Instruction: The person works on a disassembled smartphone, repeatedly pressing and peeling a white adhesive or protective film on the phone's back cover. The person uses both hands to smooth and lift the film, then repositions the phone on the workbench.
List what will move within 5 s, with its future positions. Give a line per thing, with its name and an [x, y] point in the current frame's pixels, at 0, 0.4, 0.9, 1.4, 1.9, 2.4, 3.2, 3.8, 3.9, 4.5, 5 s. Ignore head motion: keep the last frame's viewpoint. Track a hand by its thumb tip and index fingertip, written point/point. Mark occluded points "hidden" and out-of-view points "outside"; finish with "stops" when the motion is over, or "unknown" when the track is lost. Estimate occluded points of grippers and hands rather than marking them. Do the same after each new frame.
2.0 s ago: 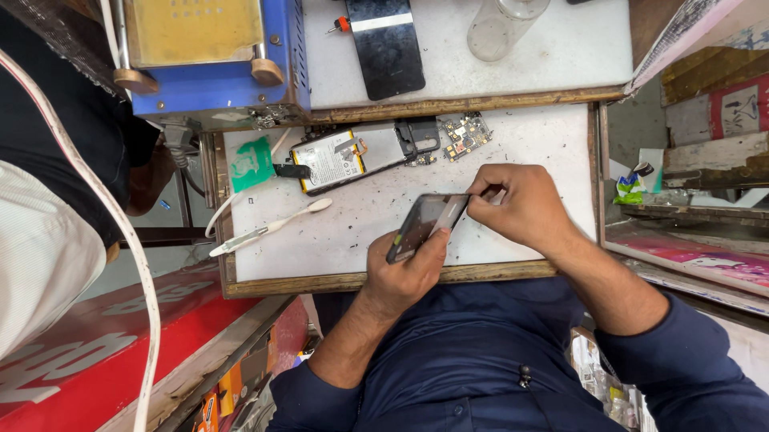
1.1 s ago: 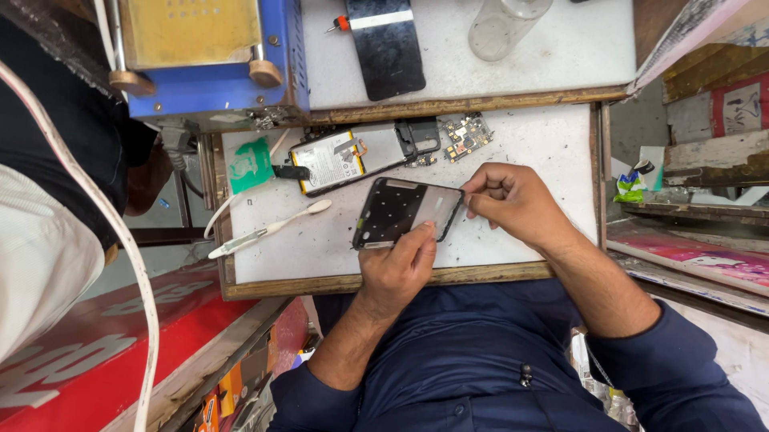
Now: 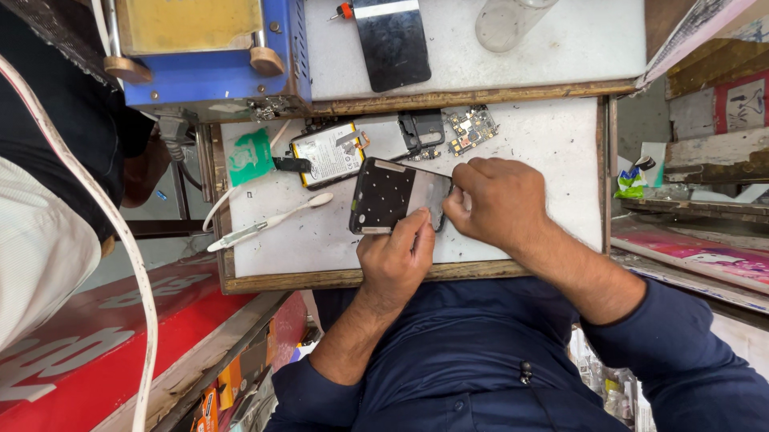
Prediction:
black and silver phone cover frame: [400, 199] [387, 186] [414, 200] [416, 222] [420, 225] [421, 222] [425, 219] [394, 204] [389, 195] [420, 215] [427, 233]
left hand: [427, 216]/[423, 212] [415, 210]/[409, 204] [436, 225]/[435, 218] [435, 233]/[439, 226] [434, 235]/[441, 229] [437, 232]/[441, 225] [440, 229]/[442, 221] [424, 218]/[417, 212] [419, 215]/[411, 209] [441, 230]/[443, 222] [443, 235]/[447, 231]
right hand: [455, 188]/[463, 188] [478, 196]/[486, 202] [472, 193]/[473, 187] [476, 203]/[474, 198] [472, 198]/[465, 198] [475, 199]/[473, 191] [465, 190]/[472, 193] [468, 219]/[468, 218] [493, 208]/[491, 211] [472, 194]/[473, 187] [471, 204]/[472, 202]

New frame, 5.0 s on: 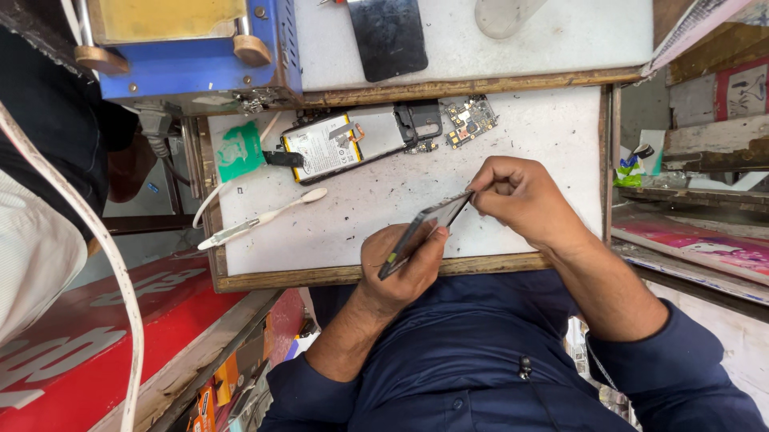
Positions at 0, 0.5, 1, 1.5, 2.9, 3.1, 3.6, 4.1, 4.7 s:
black and silver phone cover frame: [424, 229] [422, 227] [420, 222] [430, 221] [395, 180] [398, 179] [425, 207] [400, 185] [413, 189]
left hand: [441, 232]/[446, 228] [439, 231]/[443, 226] [438, 228]/[443, 223] [441, 225]/[447, 218] [418, 203]/[411, 198] [419, 204]/[414, 199] [443, 224]/[449, 219] [424, 211]/[419, 206] [426, 212]/[424, 208]
right hand: [470, 198]/[471, 196] [472, 197]/[469, 192] [468, 194]/[469, 191] [467, 192]/[475, 193] [501, 193]/[498, 178] [479, 196]/[474, 180] [472, 198]/[475, 189] [477, 210]/[464, 191] [475, 218]/[463, 200]

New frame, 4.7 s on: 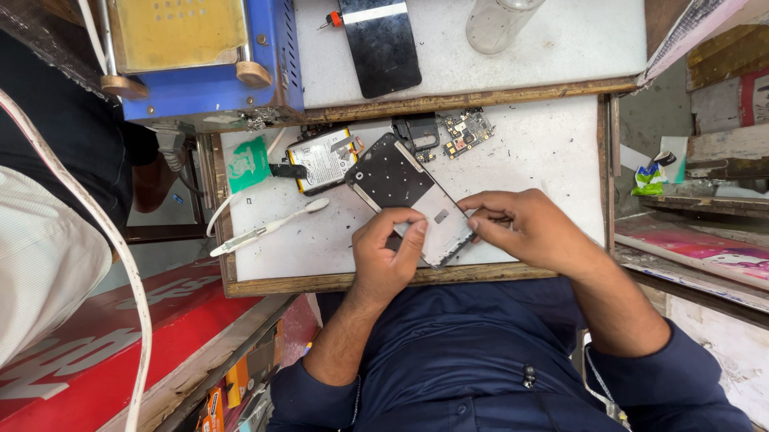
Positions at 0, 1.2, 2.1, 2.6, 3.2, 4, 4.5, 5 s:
black and silver phone cover frame: [410, 199] [407, 198] [402, 200] [433, 203] [419, 205] [420, 203] stops
left hand: [421, 221]/[420, 218] [418, 215]/[414, 213] [415, 216]/[411, 212] [415, 253]/[418, 247] [476, 204]/[470, 199] [478, 204]/[473, 201] [469, 204]/[462, 204] [463, 202]/[458, 203]
right hand: [471, 227]/[459, 209] [464, 240]/[443, 208] [458, 236]/[447, 207] [492, 206]/[476, 190] [465, 214]/[455, 194] [467, 220]/[458, 204] [464, 222]/[457, 212] [466, 221]/[460, 207]

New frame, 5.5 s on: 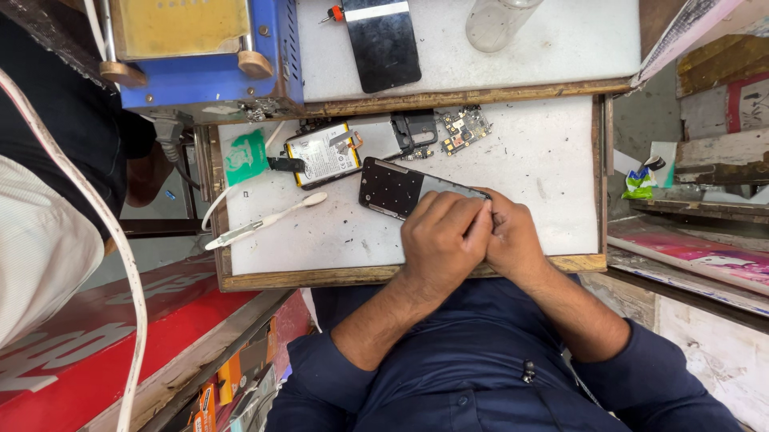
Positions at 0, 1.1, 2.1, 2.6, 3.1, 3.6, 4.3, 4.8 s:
left hand: [484, 207]/[480, 205] [438, 184]/[437, 184] [462, 194]/[459, 194] [469, 193]/[466, 191] [487, 200]/[481, 198] [430, 215]/[431, 213] [419, 206]/[413, 209] [418, 208]/[415, 211]
right hand: [467, 215]/[463, 208] [461, 217]/[456, 203] [463, 213]/[460, 200] [466, 207]/[461, 199] [467, 211]/[463, 194] [478, 201]/[463, 186] [470, 213]/[477, 209] [479, 223]/[464, 219]

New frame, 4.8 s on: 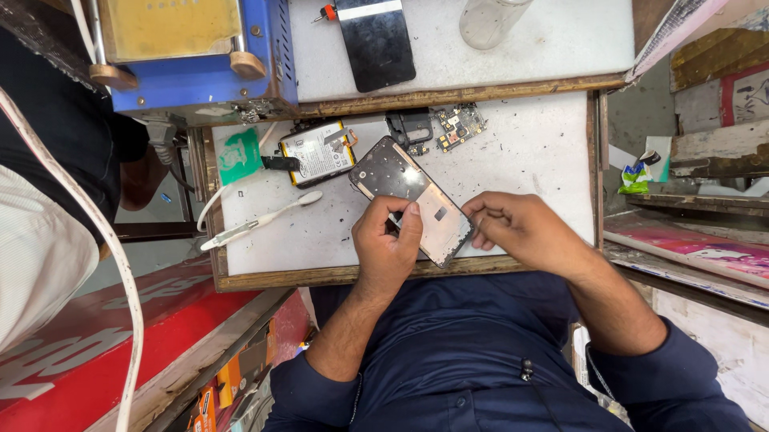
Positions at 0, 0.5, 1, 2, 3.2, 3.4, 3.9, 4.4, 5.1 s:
black and silver phone cover frame: [413, 199] [414, 200] [415, 201] [419, 205] [431, 211] [424, 210] [423, 210] [419, 208] [425, 211]
left hand: [415, 207]/[412, 210] [420, 207]/[414, 210] [422, 209]/[417, 212] [425, 211]/[420, 212] [440, 224]/[435, 220] [427, 214]/[428, 208] [424, 214]/[426, 208] [422, 212]/[422, 207] [429, 214]/[429, 208]
right hand: [476, 221]/[461, 217] [472, 222]/[463, 210] [467, 219]/[460, 210] [480, 234]/[461, 198] [464, 207]/[458, 195] [465, 221]/[447, 188] [460, 217]/[447, 192] [458, 218]/[443, 190] [455, 201]/[449, 190]

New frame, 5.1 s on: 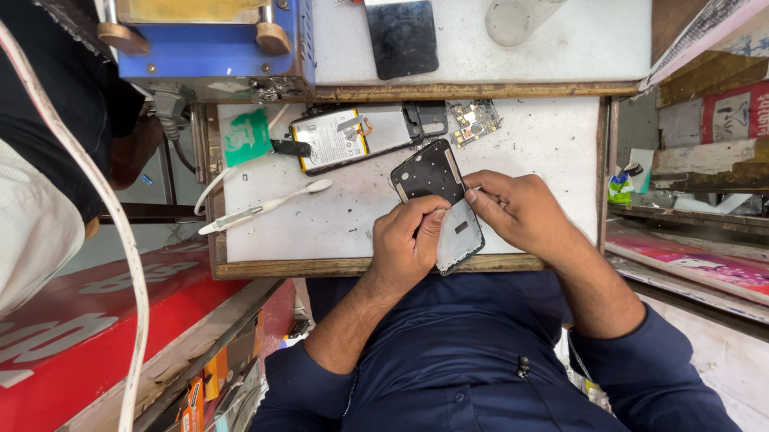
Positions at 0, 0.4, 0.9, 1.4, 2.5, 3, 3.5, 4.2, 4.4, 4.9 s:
right hand: [468, 197]/[461, 186] [475, 206]/[462, 181] [472, 203]/[463, 182] [470, 203]/[463, 182] [471, 201]/[467, 191] [469, 201]/[465, 190] [471, 203]/[468, 193] [470, 190]/[468, 196] [473, 213]/[464, 192] [470, 187]/[465, 186]

